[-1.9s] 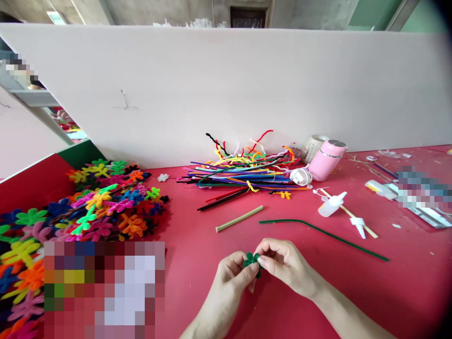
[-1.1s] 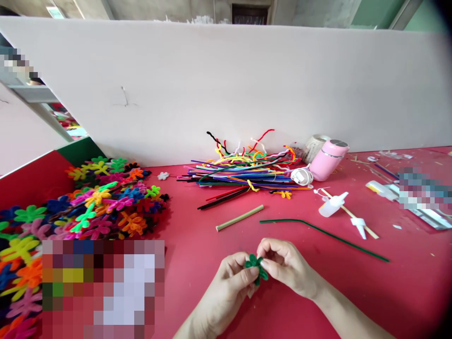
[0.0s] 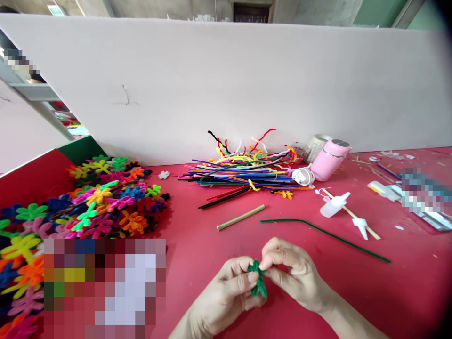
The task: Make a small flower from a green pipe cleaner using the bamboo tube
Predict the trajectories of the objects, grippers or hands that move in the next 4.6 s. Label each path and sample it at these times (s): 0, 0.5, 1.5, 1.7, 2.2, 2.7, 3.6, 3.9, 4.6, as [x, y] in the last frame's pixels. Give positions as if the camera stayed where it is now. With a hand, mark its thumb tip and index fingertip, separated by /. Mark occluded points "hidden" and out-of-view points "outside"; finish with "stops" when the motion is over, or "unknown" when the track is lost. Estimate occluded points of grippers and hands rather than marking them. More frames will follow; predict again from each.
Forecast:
green pipe cleaner flower: [258, 278] [256, 263] [258, 268] [259, 270] [258, 268] [257, 268] [256, 259] [258, 269] [257, 271]
left hand: [257, 275]/[259, 283] [257, 266]/[261, 281] [264, 269]/[262, 279] [264, 269]/[263, 282] [259, 268]/[258, 276] [256, 262]/[257, 278] [252, 256]/[256, 266] [255, 261]/[256, 269] [257, 263]/[255, 270]
right hand: [264, 268]/[263, 272] [262, 259]/[266, 267] [263, 267]/[268, 270] [265, 268]/[270, 272] [263, 265]/[267, 269] [261, 263]/[264, 267] [260, 254]/[262, 261] [262, 262]/[266, 271] [260, 264]/[262, 270]

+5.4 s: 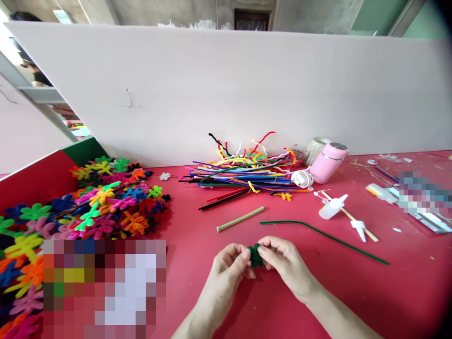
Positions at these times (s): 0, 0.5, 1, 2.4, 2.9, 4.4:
green pipe cleaner flower: [255, 256] [258, 265] [256, 260] [273, 276] [269, 277] [270, 274]
left hand: [252, 254]/[253, 259] [259, 260]/[259, 276] [255, 258]/[256, 272] [279, 275]/[273, 284] [273, 275]/[272, 288] [268, 272]/[274, 282]
right hand: [259, 249]/[258, 259] [259, 253]/[266, 266] [260, 245]/[262, 260] [279, 274]/[275, 273] [277, 274]/[269, 273] [283, 275]/[279, 278]

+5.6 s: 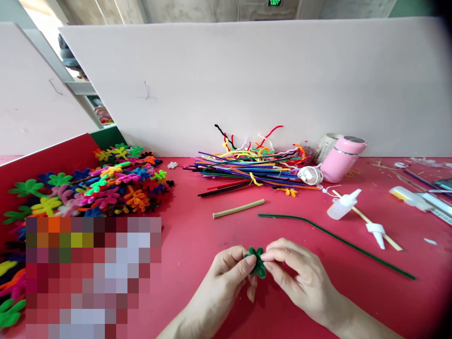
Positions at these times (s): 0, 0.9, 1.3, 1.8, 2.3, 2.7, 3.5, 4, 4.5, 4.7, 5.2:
left hand: [253, 258]/[257, 272] [258, 260]/[262, 272] [259, 265]/[264, 276] [260, 265]/[262, 281] [262, 262]/[265, 277] [259, 260]/[261, 276] [259, 265]/[261, 279] [258, 267]/[261, 281] [259, 262]/[263, 279] [261, 263]/[267, 278] [263, 266]/[265, 274]
right hand: [270, 263]/[263, 263] [266, 263]/[268, 270] [268, 268]/[272, 273] [271, 269]/[269, 279] [265, 255]/[265, 262] [264, 256]/[269, 262] [265, 261]/[269, 269] [268, 266]/[269, 272] [265, 260]/[265, 261] [267, 262]/[268, 270] [268, 265]/[268, 272]

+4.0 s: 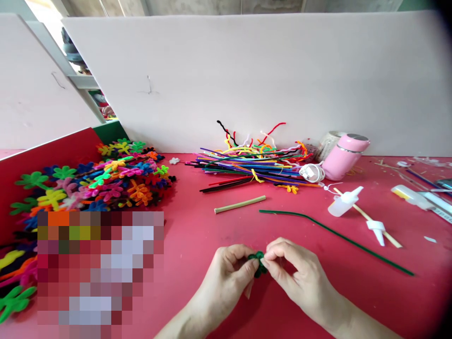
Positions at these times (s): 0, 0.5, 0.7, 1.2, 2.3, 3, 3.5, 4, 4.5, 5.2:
green pipe cleaner flower: [258, 263] [260, 259] [261, 259] [259, 261] [265, 261] [262, 256] [261, 253] [259, 257] stops
left hand: [259, 260]/[262, 273] [260, 255]/[264, 271] [263, 256]/[267, 270] [264, 259]/[265, 266] [266, 258]/[266, 276] [264, 257]/[267, 269] [256, 245]/[269, 267] [262, 256]/[260, 267] stops
right hand: [269, 259]/[270, 264] [266, 253]/[266, 254] [268, 255]/[269, 263] [269, 258]/[268, 265] [267, 249]/[269, 263] [269, 247]/[270, 263] [268, 247]/[269, 259] [267, 250]/[270, 264] [269, 243]/[272, 264] [269, 249]/[273, 265]

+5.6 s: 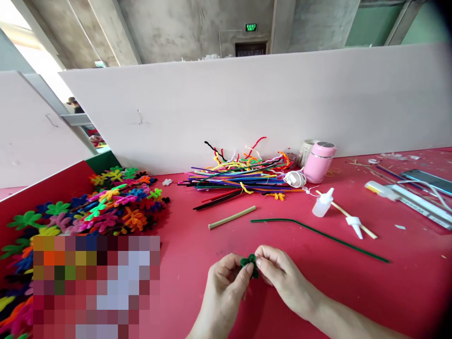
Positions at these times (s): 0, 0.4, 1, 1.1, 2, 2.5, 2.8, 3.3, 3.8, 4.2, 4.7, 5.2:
green pipe cleaner flower: [251, 264] [247, 260] [250, 266] [251, 269] [254, 281] [254, 284] [252, 275] [248, 262] [251, 266] [255, 267] [251, 266] [256, 277]
left hand: [256, 264]/[254, 274] [247, 257]/[250, 273] [249, 261]/[248, 276] [254, 264]/[253, 279] [256, 280]/[253, 285] [258, 284]/[254, 293] [250, 278]/[251, 292] [249, 263]/[249, 270] [254, 266]/[252, 274] [257, 271]/[256, 284] [253, 270]/[256, 281] [260, 277]/[258, 288]
right hand: [255, 256]/[265, 272] [260, 246]/[260, 264] [257, 258]/[260, 268] [257, 260]/[261, 270] [262, 275]/[253, 275] [262, 275]/[262, 284] [259, 270]/[263, 281] [258, 251]/[254, 260] [256, 261]/[258, 268] [260, 264]/[266, 276] [254, 257]/[262, 271] [261, 274]/[263, 276]

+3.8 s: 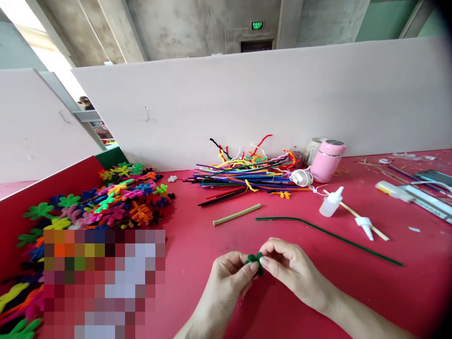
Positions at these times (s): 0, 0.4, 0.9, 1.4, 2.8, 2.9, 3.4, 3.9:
green pipe cleaner flower: [256, 263] [260, 264] [256, 263] [261, 274] [265, 296] [264, 288] [259, 271] [255, 260]
left hand: [259, 263]/[258, 271] [263, 267]/[262, 281] [259, 267]/[262, 278] [266, 274]/[263, 285] [264, 294]/[263, 297] [264, 288]/[262, 291] [259, 275]/[258, 289] [256, 260]/[255, 266]
right hand: [262, 258]/[263, 265] [266, 261]/[272, 273] [260, 254]/[268, 268] [267, 271]/[269, 273] [270, 286]/[273, 295] [269, 279]/[273, 288] [264, 266]/[274, 279] [266, 243]/[262, 255]

